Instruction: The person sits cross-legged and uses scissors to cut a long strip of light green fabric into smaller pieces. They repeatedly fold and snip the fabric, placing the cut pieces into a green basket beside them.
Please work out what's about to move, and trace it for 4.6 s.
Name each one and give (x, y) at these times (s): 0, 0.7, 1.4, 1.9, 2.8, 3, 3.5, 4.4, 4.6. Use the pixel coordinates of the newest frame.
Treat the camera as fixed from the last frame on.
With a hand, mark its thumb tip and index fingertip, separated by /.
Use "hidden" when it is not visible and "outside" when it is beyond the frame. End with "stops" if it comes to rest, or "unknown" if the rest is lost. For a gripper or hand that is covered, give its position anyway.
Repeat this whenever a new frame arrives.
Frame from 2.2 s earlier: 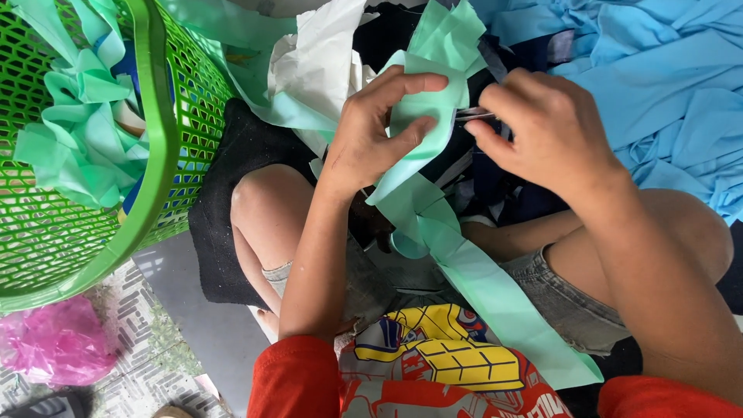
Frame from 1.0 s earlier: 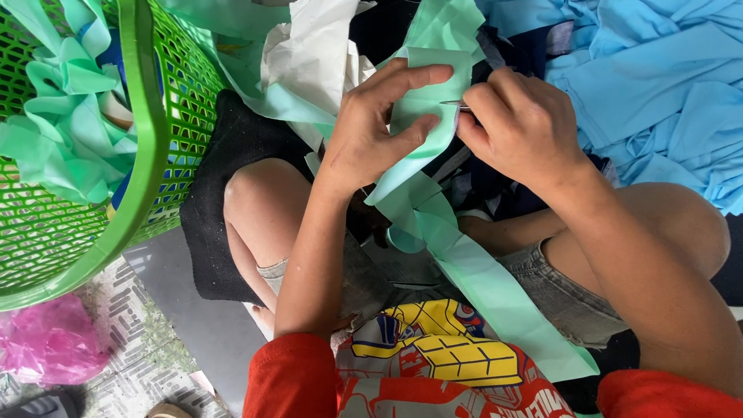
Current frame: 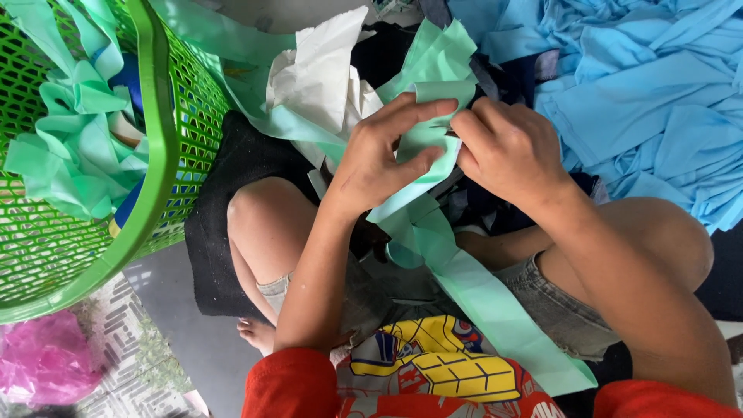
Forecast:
small metal thread snips: (453, 132) (454, 131) hidden hidden (502, 114) (529, 51) (453, 190) (578, 86) (577, 78)
long light green fabric strip: (423, 180) (425, 180) (425, 184) (426, 185) (433, 178) (430, 182) (404, 159) (511, 150) (512, 157)
folded light green fabric piece: hidden hidden hidden hidden (466, 78) (473, 58) (431, 72) stops
left hand: (438, 147)/(452, 99) (443, 151)/(459, 100) (450, 161)/(464, 104) (454, 166)/(464, 101) (442, 174)/(478, 95) (448, 175)/(468, 93) (413, 138)/(428, 100) (500, 165)/(495, 112) (498, 167)/(508, 126)
right hand: (483, 121)/(474, 133) (481, 129)/(477, 143) (471, 135)/(468, 145) (451, 137)/(466, 144) (499, 48)/(505, 101) (502, 21)/(519, 38) (405, 147)/(415, 157) (600, 2)/(606, 48) outside/(614, 36)

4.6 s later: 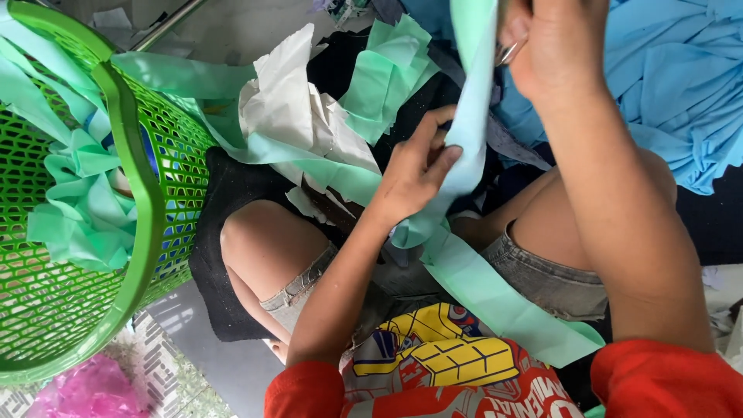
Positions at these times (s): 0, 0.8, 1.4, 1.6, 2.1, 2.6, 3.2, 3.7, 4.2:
small metal thread snips: (511, 50) (446, 105) (483, 29) (502, 23) (535, 49) (556, 35) (468, 95) (454, 120) (471, 107)
long light green fabric strip: (468, 139) (393, 147) (424, 118) (430, 116) (455, 115) (467, 114) (388, 170) (391, 159) (403, 154)
left hand: (457, 151)/(457, 111) (349, 130)/(378, 104) (409, 148)/(390, 117) (434, 150)/(417, 112) (435, 148)/(414, 85) (440, 155)/(433, 110) (368, 144)/(390, 141) (383, 147)/(384, 123) (407, 156)/(402, 148)
right hand: outside/(534, 1) (408, 121)/(420, 115) (442, 41)/(467, 33) (454, 27)/(472, 11) outside outside (422, 123)/(420, 116) (401, 127)/(411, 123) (419, 115)/(429, 118)

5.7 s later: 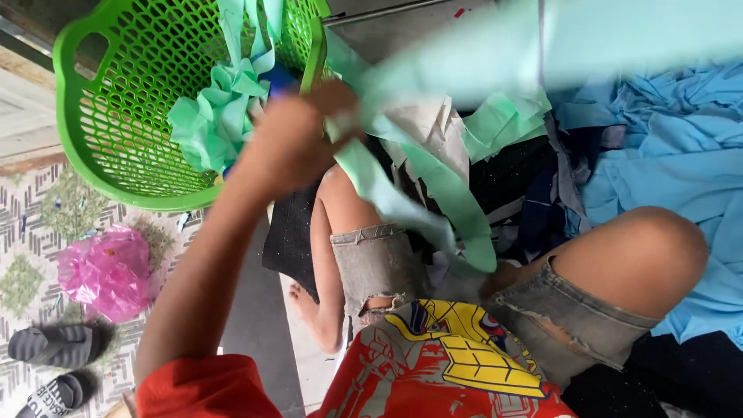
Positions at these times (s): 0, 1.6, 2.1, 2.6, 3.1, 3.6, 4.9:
small metal thread snips: hidden hidden hidden hidden (538, 262) hidden outside
long light green fabric strip: (464, 64) (606, 184) (615, 187) (610, 175) (534, 183) (552, 184) (624, 155)
left hand: (355, 140)/(346, 130) (577, 212)/(574, 188) (580, 206)/(567, 209) (576, 185)/(581, 181) (511, 131)/(525, 129) (567, 165)/(568, 123) (569, 204)/(579, 144)

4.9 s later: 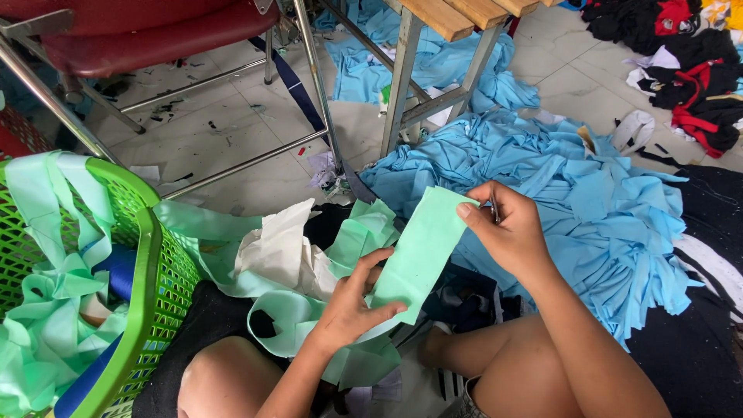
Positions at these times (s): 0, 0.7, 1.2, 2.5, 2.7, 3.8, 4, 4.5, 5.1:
small metal thread snips: (492, 207) (499, 200) (510, 200) (419, 279) (419, 276) (510, 213) (494, 215) (498, 220) (505, 230)
long light green fabric strip: (420, 255) (431, 245) (429, 223) (379, 299) (383, 309) (478, 271) (452, 256) (447, 260) (445, 280)
left hand: (403, 305)/(391, 253) (405, 308)/(410, 302) (390, 285)/(379, 245) (384, 297)/(374, 263) (386, 291)/(371, 265) (444, 318)/(438, 305) (414, 289)/(404, 277) (434, 325)/(436, 293) (411, 357)/(468, 324)
right hand: (463, 207)/(467, 209) (469, 193)/(474, 199) (477, 191)/(489, 196) (393, 293)/(397, 281) (394, 287)/(400, 284) (495, 229)/(486, 222) (481, 230)/(470, 226) (475, 211)/(480, 205) (474, 238)/(478, 233)

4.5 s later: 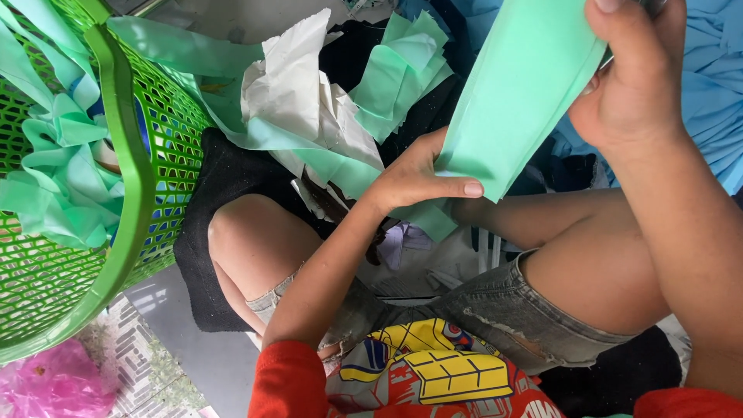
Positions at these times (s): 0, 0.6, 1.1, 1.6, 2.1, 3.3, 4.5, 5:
small metal thread snips: (633, 23) (644, 44) (545, 105) (531, 94) (534, 86) (504, 99) (485, 92) (482, 98)
long light green fabric strip: (517, 99) (510, 129) (467, 123) (443, 149) (434, 132) (436, 145) (435, 135) (433, 127)
left hand: (480, 188)/(487, 146) (446, 226)/(526, 188) (478, 142)/(497, 77) (444, 119)/(452, 110) (450, 115)/(439, 105) (450, 121)/(443, 113) (439, 108)/(440, 103) (418, 98)/(422, 85)
right hand: (593, 6)/outside (580, 59)/(586, 52) (481, 91)/(495, 88) (470, 120)/(467, 92) (471, 98)/(476, 89) (471, 104)/(462, 94) (469, 95)/(455, 96) (457, 106)/(466, 116)

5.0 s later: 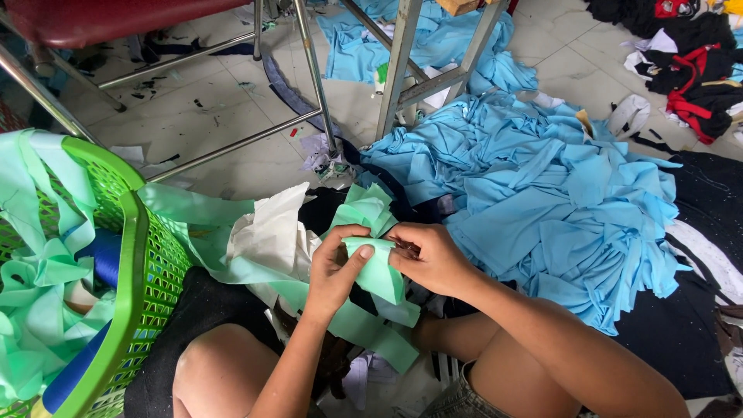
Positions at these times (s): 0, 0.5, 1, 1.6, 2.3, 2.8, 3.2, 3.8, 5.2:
small metal thread snips: (409, 247) (409, 251) (427, 237) (425, 248) (413, 244) (415, 251) (418, 255) (424, 250) (425, 235)
left hand: (366, 248)/(368, 239) (371, 253)/(371, 246) (342, 239)/(348, 239) (362, 256)/(360, 249) (378, 256)/(380, 251) (371, 258)/(379, 252) (372, 259)/(379, 262) (373, 257)/(376, 263) (367, 256)/(375, 248)
right hand: (393, 253)/(400, 259) (389, 253)/(409, 264) (405, 239)/(397, 234) (397, 252)/(395, 247) (399, 250)/(382, 241) (389, 249)/(377, 235) (394, 252)/(381, 240) (398, 259)/(392, 241) (403, 242)/(396, 241)

